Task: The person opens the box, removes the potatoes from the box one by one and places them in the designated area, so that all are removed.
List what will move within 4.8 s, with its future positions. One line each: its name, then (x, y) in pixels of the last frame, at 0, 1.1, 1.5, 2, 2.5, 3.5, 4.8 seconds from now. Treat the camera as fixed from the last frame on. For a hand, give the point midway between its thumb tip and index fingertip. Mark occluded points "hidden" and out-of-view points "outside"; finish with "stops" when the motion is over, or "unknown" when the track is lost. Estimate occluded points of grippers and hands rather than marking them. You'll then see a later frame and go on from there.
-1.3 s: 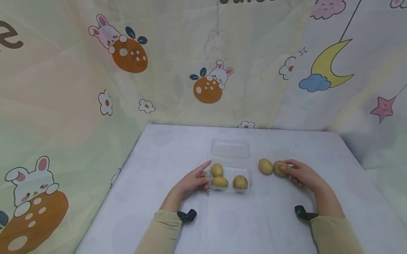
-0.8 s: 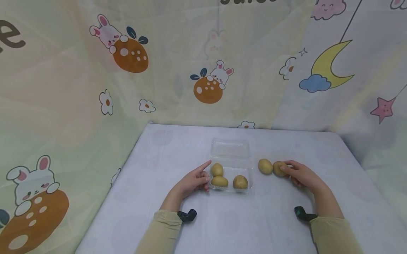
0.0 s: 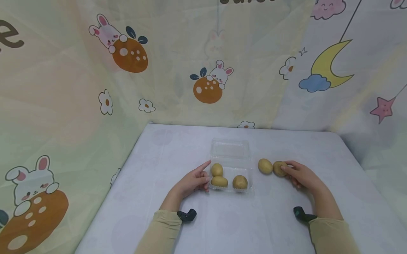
right hand: (284, 166) (287, 160) (276, 159) (261, 162) (248, 170) (243, 167) (238, 165)

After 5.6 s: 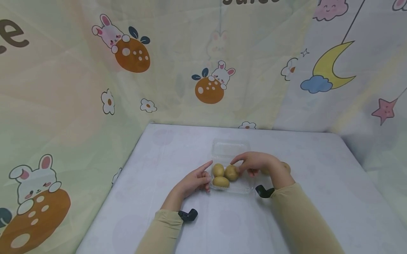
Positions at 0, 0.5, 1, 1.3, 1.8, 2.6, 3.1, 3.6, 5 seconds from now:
round brownish potato: (232, 173) (231, 174) (231, 174) (231, 174) (231, 174) (231, 174) (232, 173) (235, 167) (260, 168)
right hand: (236, 170) (234, 172) (232, 174) (232, 174) (232, 174) (232, 174) (232, 172) (235, 167) (263, 169)

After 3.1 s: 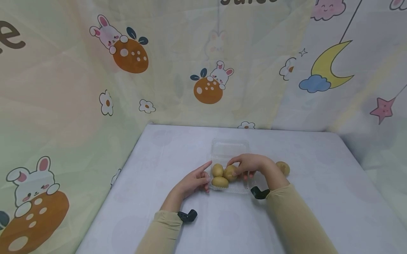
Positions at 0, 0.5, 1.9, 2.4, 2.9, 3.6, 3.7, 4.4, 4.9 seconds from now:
round brownish potato: (231, 173) (234, 167) (259, 168) (266, 175) (269, 180) stops
right hand: (231, 172) (235, 168) (262, 169) (269, 175) (272, 179) (274, 180) stops

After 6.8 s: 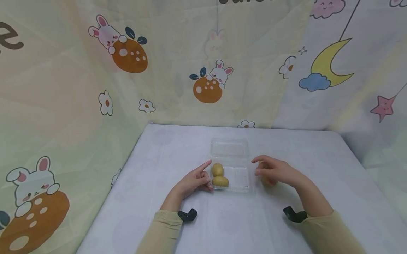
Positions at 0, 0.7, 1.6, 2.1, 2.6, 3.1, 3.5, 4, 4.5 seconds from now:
right hand: (256, 169) (245, 169) (228, 173) (225, 174) (222, 180) stops

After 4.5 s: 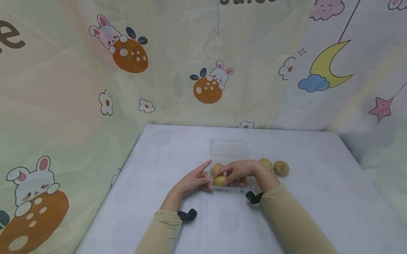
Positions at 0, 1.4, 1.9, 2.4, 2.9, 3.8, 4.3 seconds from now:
oblong yellow potato: (221, 181) (234, 170) (243, 169) (254, 169) (267, 171) (290, 179) (288, 182)
right hand: (221, 183) (235, 170) (244, 168) (256, 168) (270, 171) (295, 178) (293, 180)

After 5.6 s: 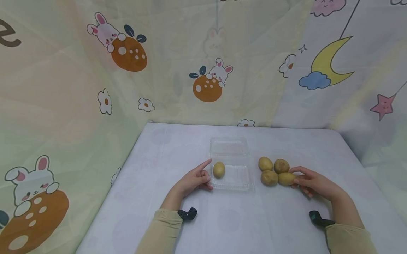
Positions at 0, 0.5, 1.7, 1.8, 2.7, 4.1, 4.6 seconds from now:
right hand: (294, 178) (295, 177) (296, 177) (296, 177) (298, 173) (300, 170) (294, 165)

